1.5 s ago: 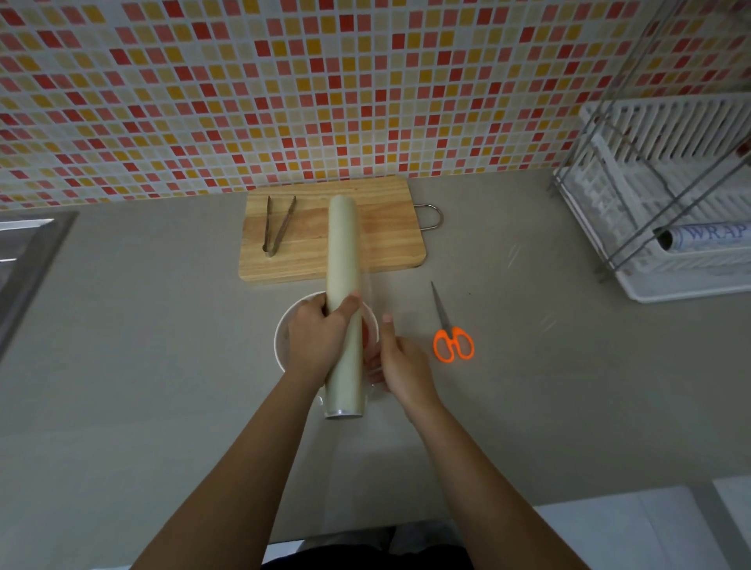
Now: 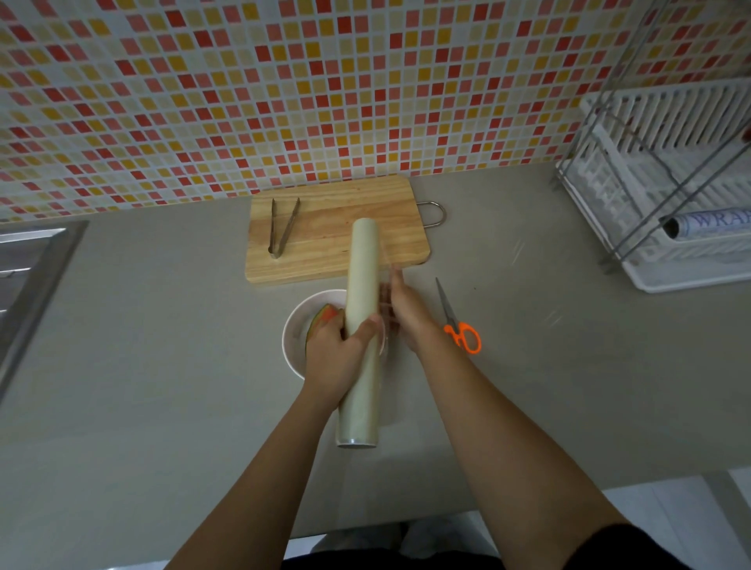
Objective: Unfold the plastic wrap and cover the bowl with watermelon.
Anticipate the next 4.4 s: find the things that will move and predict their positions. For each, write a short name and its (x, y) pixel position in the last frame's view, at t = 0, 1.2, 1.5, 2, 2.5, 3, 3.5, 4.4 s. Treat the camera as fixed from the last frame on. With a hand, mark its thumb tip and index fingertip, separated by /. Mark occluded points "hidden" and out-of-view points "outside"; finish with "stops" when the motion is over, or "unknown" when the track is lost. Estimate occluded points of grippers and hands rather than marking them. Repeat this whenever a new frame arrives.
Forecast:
roll of plastic wrap: (363, 329) (340, 328) (336, 332) (330, 336) (331, 318) (312, 341) (296, 347) (280, 347)
white bowl of watermelon slices: (329, 335) (329, 335) (329, 335) (329, 335) (330, 338) (337, 340) (341, 339) (350, 336)
clear sheet of plastic wrap: (385, 308) (370, 283) (368, 294) (359, 310) (360, 311) (346, 339) (343, 342) (338, 342)
left hand: (375, 313)/(370, 321) (349, 319)/(326, 318) (345, 320)/(323, 319) (339, 322)/(317, 324) (343, 316)/(317, 304) (304, 318)/(297, 308) (303, 323)/(283, 320) (288, 331)/(286, 346)
right hand: (390, 266)/(364, 293) (391, 278)/(380, 294) (397, 285)/(378, 297) (382, 302)/(365, 313) (384, 306)/(366, 328) (382, 304)/(369, 319) (382, 303)/(370, 324) (398, 301)/(385, 320)

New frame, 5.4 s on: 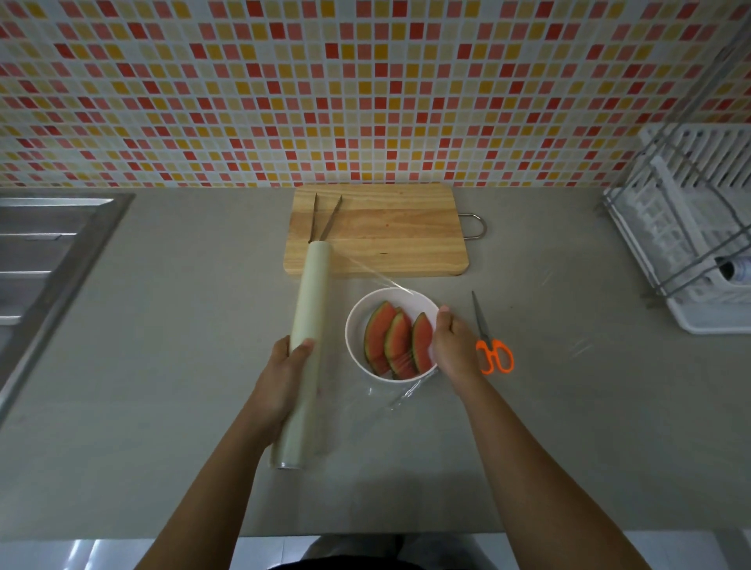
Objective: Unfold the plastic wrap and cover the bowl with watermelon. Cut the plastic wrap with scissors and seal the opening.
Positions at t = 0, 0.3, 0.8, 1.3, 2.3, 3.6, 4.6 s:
roll of plastic wrap: (304, 349) (317, 318) (322, 324) stops
white bowl of watermelon slices: (394, 335) (403, 310) stops
orange-handled scissors: (489, 343) (489, 343) (489, 343) (489, 343) (444, 343) (341, 536) (330, 477)
clear sheet of plastic wrap: (371, 341) (380, 314) (383, 320) (385, 320) (386, 322) (383, 327) (381, 321)
left hand: (312, 338)/(304, 342) (332, 330)/(311, 331) (327, 341)/(315, 349) (324, 343)/(320, 348) (323, 344)/(325, 348) (323, 344)/(323, 355) (320, 344)/(323, 354)
right hand: (448, 304)/(431, 321) (452, 280)/(438, 298) (450, 279)/(434, 294) (462, 268)/(429, 291) (441, 336)/(438, 328) (327, 517)/(333, 506) (319, 472)/(323, 464)

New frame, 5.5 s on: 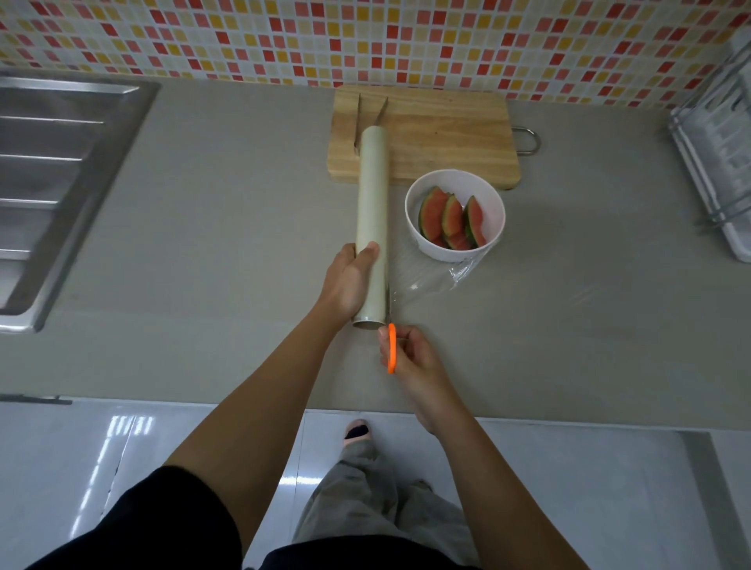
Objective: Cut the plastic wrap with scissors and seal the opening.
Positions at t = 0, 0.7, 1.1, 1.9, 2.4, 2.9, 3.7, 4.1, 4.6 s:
roll of plastic wrap: (372, 223) (372, 227) (372, 230) (366, 240) (348, 246) (333, 246) (295, 257) (256, 241) (252, 239)
orange-handled scissors: (391, 333) (395, 301) (396, 282) (388, 250) (376, 234) (363, 216) (354, 193) (318, 251) (309, 262)
left hand: (372, 243)/(372, 259) (371, 245)/(374, 258) (372, 248)/(375, 259) (361, 259)/(366, 263) (340, 263)/(344, 270) (320, 261)/(328, 269) (271, 272)/(284, 277) (248, 255)/(252, 260) (249, 264)/(233, 260)
right hand: (379, 330)/(380, 337) (383, 297)/(381, 305) (385, 276)/(380, 281) (373, 241)/(370, 249) (364, 225)/(363, 232) (353, 204)/(351, 207) (347, 188)/(346, 193) (313, 252)/(320, 263) (304, 264)/(318, 263)

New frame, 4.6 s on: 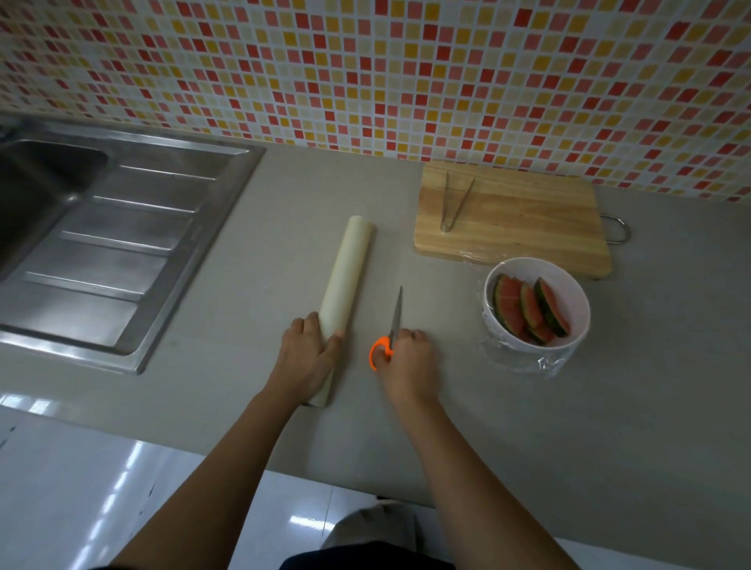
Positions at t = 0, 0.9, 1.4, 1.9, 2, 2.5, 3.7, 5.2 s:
white bowl of watermelon slices: (536, 304) (521, 306) (509, 317) stops
clear sheet of plastic wrap: (532, 309) (522, 311) (514, 315) (511, 318) (510, 319) (512, 319) (510, 312) (511, 311)
left hand: (336, 334)/(319, 325) (460, 278)/(453, 296) (477, 262)/(493, 297) (468, 267)/(477, 294) (460, 266)/(480, 302) (460, 282)/(474, 303) (475, 258)/(473, 280) (477, 250)/(476, 272)
right hand: (388, 339)/(399, 337) (591, 285)/(582, 287) (586, 261)/(542, 304) (564, 280)/(557, 286) (572, 270)/(547, 287) (541, 254)/(533, 265) (532, 245)/(525, 273) (559, 234)/(534, 243)

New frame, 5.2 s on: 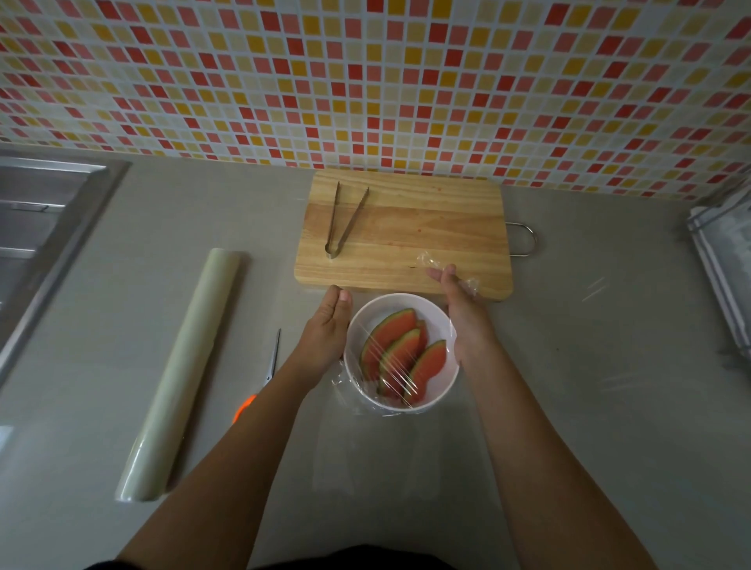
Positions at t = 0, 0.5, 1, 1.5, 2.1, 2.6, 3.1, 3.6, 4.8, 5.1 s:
left hand: (349, 290)/(353, 313) (350, 316)/(354, 316) (342, 323)/(336, 298) (341, 321)/(339, 297) (340, 319)/(354, 298) (334, 337)/(350, 312) (360, 304)/(377, 291) (357, 301)/(391, 303) (346, 339)/(360, 321) (334, 346)/(351, 328)
right hand: (445, 262)/(419, 274) (443, 313)/(430, 284) (450, 311)/(451, 289) (520, 300)/(513, 283) (470, 303)/(430, 302) (488, 303)/(439, 321) (434, 275)/(395, 286) (443, 264)/(420, 293) (476, 318)/(437, 327) (463, 301)/(426, 335)

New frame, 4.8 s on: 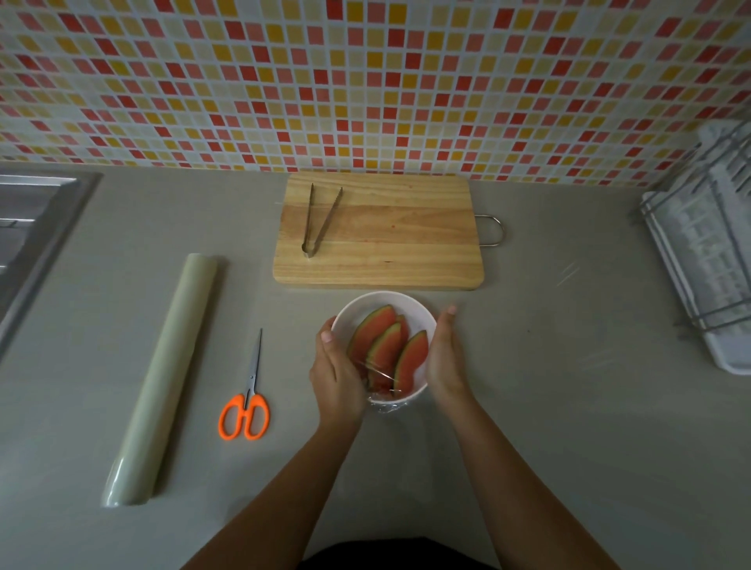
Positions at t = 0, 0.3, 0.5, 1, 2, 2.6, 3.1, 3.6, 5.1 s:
white bowl of watermelon slices: (384, 348) (375, 347) (375, 344) (383, 349) (378, 358) (390, 371) (390, 371) (400, 366) (393, 365)
clear sheet of plastic wrap: (384, 348) (375, 347) (375, 344) (383, 349) (381, 361) (390, 371) (390, 371) (400, 364) (396, 354)
left hand: (325, 332)/(339, 314) (314, 339)/(330, 323) (313, 333)/(330, 321) (324, 328)/(338, 317) (292, 357)/(315, 365) (295, 386)/(319, 388) (306, 356)/(327, 366) (374, 307)/(377, 331) (382, 286)/(381, 302)
right hand: (449, 305)/(414, 317) (435, 288)/(403, 324) (431, 283)/(401, 313) (423, 292)/(413, 345) (490, 298)/(461, 302) (483, 326)/(475, 328) (463, 326)/(439, 347) (421, 316)/(427, 324) (431, 306)/(421, 314)

